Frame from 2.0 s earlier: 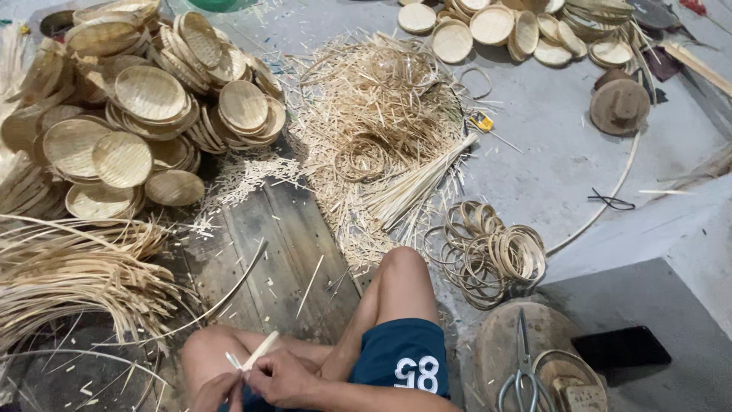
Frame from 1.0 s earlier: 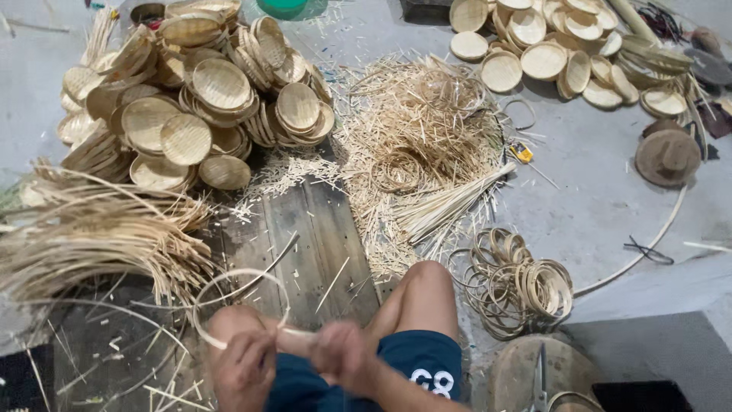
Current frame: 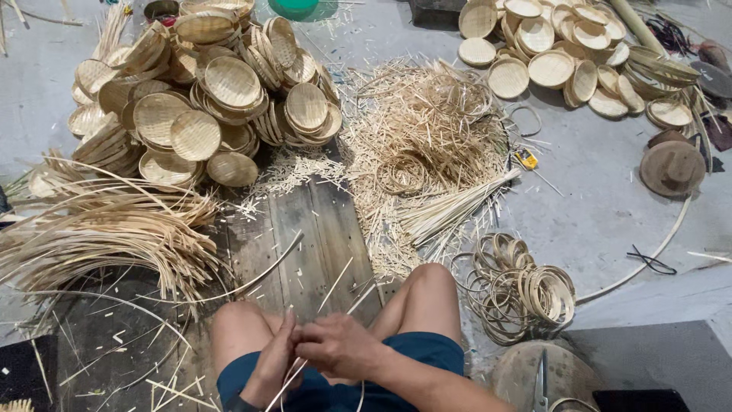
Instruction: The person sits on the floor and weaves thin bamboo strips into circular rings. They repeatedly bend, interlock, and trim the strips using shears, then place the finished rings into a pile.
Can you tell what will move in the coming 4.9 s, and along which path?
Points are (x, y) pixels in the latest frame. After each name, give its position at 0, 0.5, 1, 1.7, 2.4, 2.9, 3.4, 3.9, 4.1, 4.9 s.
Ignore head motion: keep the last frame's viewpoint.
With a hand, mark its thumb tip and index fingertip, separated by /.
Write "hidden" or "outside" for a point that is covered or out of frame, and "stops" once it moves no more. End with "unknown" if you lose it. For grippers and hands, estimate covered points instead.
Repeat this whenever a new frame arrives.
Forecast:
thin bamboo strip ring: (323, 383) (330, 386) (322, 346) (333, 339) hidden hidden hidden hidden hidden hidden
curved pale bamboo strip: hidden hidden hidden hidden hidden hidden (203, 336) (300, 344) (304, 356) (252, 366)
narrow arched bamboo strip: hidden hidden hidden hidden hidden hidden (227, 319) (329, 298) (290, 291) (290, 291)
left hand: (288, 313)/(313, 340) (299, 318)/(319, 348) (292, 309)/(289, 331) (305, 301)/(300, 322) (173, 284)/(166, 290) (181, 304)/(180, 307) (271, 344)/(262, 338) (197, 348)/(222, 330) (165, 342)/(176, 326) (188, 366)/(195, 370)
right hand: (309, 363)/(303, 352) (314, 362)/(313, 350) (337, 303)/(329, 321) (348, 294)/(345, 314) (355, 308)/(354, 308) (346, 325)/(342, 328) (286, 335)/(280, 328) (399, 269)/(390, 267) (399, 271)/(386, 272) (293, 307)/(302, 325)

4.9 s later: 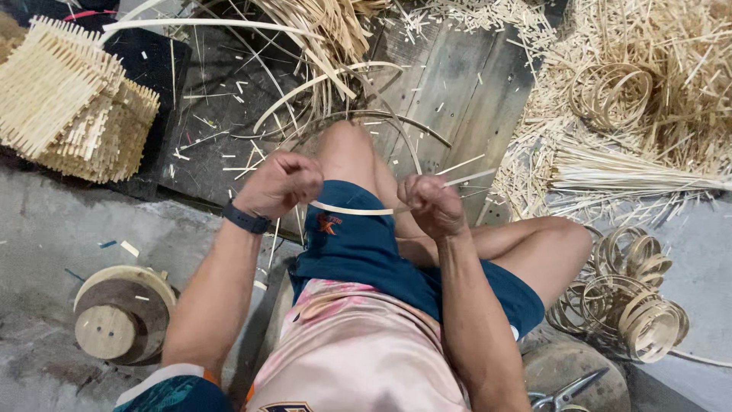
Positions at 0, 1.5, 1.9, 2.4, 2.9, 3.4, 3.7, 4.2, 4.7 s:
curved pale bamboo strip: (360, 212) (431, 165) (422, 165) (438, 173) (371, 163) (393, 221) (378, 236) (344, 232) (342, 231)
left hand: (309, 174)/(312, 181) (420, 199)/(426, 193) (428, 161)/(430, 160) (427, 228)/(428, 225) (391, 184)/(386, 164) (343, 174)/(348, 156) (296, 158)/(314, 168) (285, 180)/(290, 193) (310, 191)/(304, 202)
right hand: (427, 185)/(422, 207) (491, 165)/(487, 173) (423, 239)/(421, 229) (524, 218)/(518, 220) (659, 247)/(641, 234) (490, 227)/(486, 218) (499, 218)/(500, 200) (410, 210)/(404, 226) (368, 194)/(380, 212)

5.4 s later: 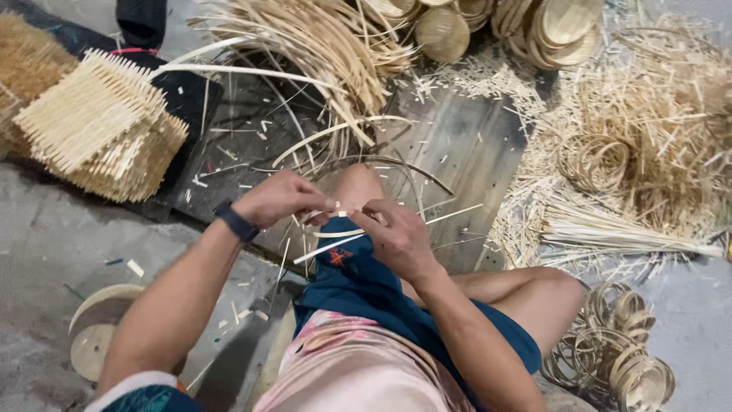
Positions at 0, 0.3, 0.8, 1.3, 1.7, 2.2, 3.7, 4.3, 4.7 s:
curved pale bamboo strip: (337, 225) (331, 226) (342, 227) (357, 210) (389, 186) (403, 194) (408, 202) (436, 230) (429, 209)
left hand: (329, 203)/(327, 213) (345, 211)/(331, 222) (346, 220)/(339, 227) (346, 209)/(345, 221) (368, 206)/(376, 208) (379, 210)/(387, 215) (404, 230)/(401, 232) (411, 247)/(422, 245) (415, 239)/(423, 236)
right hand: (372, 227)/(351, 210) (368, 242)/(340, 216) (363, 226)/(359, 215) (379, 221)/(379, 206) (411, 225)/(412, 223) (410, 224)/(415, 227) (420, 239)/(419, 231) (415, 228)/(408, 226) (426, 261)/(424, 248)

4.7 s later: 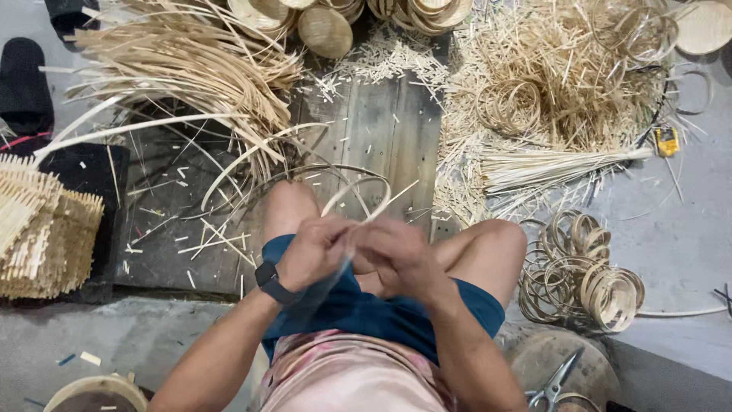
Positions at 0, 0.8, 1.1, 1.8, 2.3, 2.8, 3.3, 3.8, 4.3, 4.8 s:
curved pale bamboo strip: (357, 201) (374, 201) (421, 231) (393, 204) (415, 241) (343, 242) (360, 262) (334, 223) (327, 236) (311, 224)
left hand: (355, 233)/(362, 228) (371, 240)/(375, 233) (388, 248)/(394, 255) (371, 231)/(376, 215) (375, 233)/(377, 223) (356, 226)/(360, 221) (351, 223)/(356, 233) (327, 214)/(320, 213) (311, 236)/(312, 227) (304, 235)/(303, 224)
right hand: (366, 251)/(359, 240) (382, 248)/(381, 234) (413, 232)/(400, 234) (382, 238)/(378, 230) (372, 227)/(370, 221) (373, 223)/(377, 217) (381, 231)/(386, 227) (362, 229)/(364, 231) (306, 266)/(320, 277) unknown

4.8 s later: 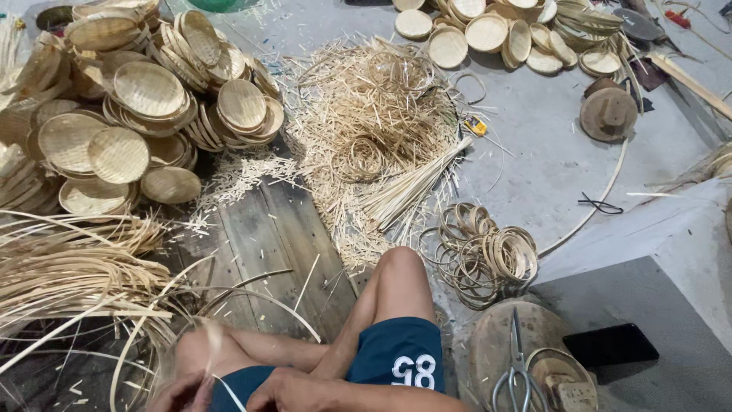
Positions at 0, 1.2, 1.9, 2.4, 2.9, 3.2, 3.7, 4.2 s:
curved pale bamboo strip: (217, 360) (305, 406) outside (275, 360) (263, 349) (275, 356) (279, 361) hidden
curved pale bamboo strip: (143, 315) (143, 315) (143, 315) (143, 315) (143, 315) (143, 315) (143, 315) (148, 301)
left hand: (216, 376)/(207, 366) (273, 372)/(281, 374) (254, 361)/(284, 385) (229, 338)/(241, 355) (223, 329)/(231, 348) (243, 323)/(242, 348) (250, 327)/(245, 355) (139, 347)/(100, 349)

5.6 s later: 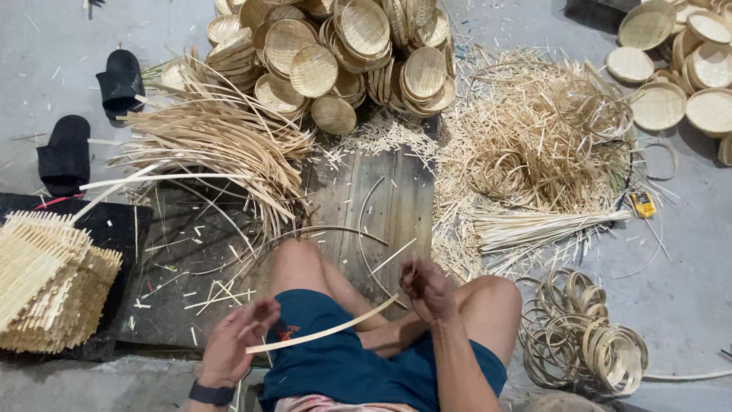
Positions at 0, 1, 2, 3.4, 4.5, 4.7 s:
curved pale bamboo strip: (326, 332) (313, 337) (280, 315) (310, 260) (315, 268) (305, 271)
left hand: (247, 308)/(261, 304) (271, 313)/(265, 320) (307, 300)/(303, 314) (312, 290)/(320, 290) (323, 300)/(327, 296) (322, 299)/(327, 293)
right hand: (423, 259)/(409, 267) (338, 299)/(352, 309) (333, 320)/(302, 305) (347, 296)/(351, 297) (348, 289)/(350, 273) (333, 292)/(329, 287)

